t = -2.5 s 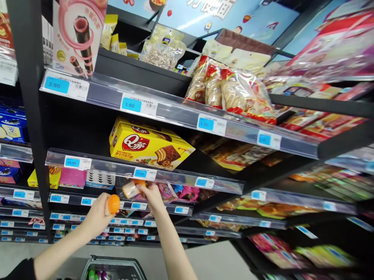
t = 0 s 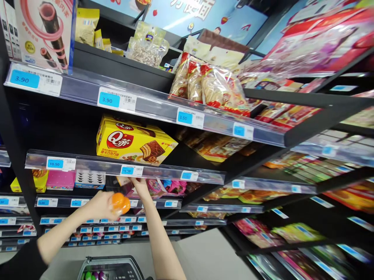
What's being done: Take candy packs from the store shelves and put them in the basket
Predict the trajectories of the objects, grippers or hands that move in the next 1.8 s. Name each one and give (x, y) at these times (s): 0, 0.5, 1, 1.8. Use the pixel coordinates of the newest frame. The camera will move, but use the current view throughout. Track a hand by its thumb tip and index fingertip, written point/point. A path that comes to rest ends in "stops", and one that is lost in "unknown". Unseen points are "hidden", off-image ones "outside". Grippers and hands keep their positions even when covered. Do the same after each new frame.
bunch of orange-capped candy bottles: (119, 205) (83, 246) (77, 255) (74, 249)
left hand: (120, 219)/(118, 206) (74, 244)/(90, 246) (70, 259)/(83, 256) (68, 255)/(69, 243)
right hand: (126, 171)/(128, 177) (96, 232)/(90, 230) (91, 244)/(90, 231) (97, 249)/(92, 234)

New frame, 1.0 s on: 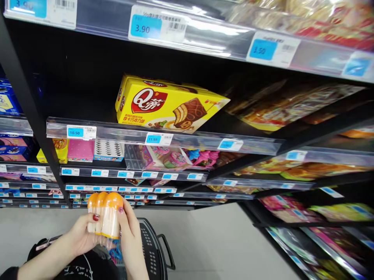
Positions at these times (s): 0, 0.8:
left hand: (99, 218)/(111, 216) (97, 214)/(96, 205)
right hand: (119, 207)/(115, 197) (125, 211)/(118, 199)

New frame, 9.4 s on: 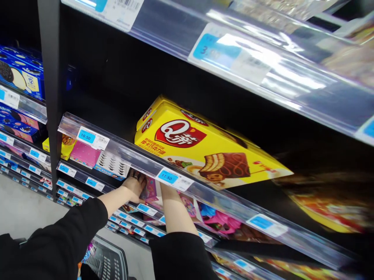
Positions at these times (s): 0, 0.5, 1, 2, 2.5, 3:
red-capped pink candy bottle: hidden hidden hidden (79, 236) (76, 218) (73, 219)
red-capped pink candy bottle: hidden hidden hidden (119, 267) (116, 268) outside
left hand: (147, 203)/(146, 180) (146, 203)/(146, 180) (124, 218)/(129, 220) (79, 207)/(91, 247) (76, 194)/(95, 216) (77, 202)/(87, 222)

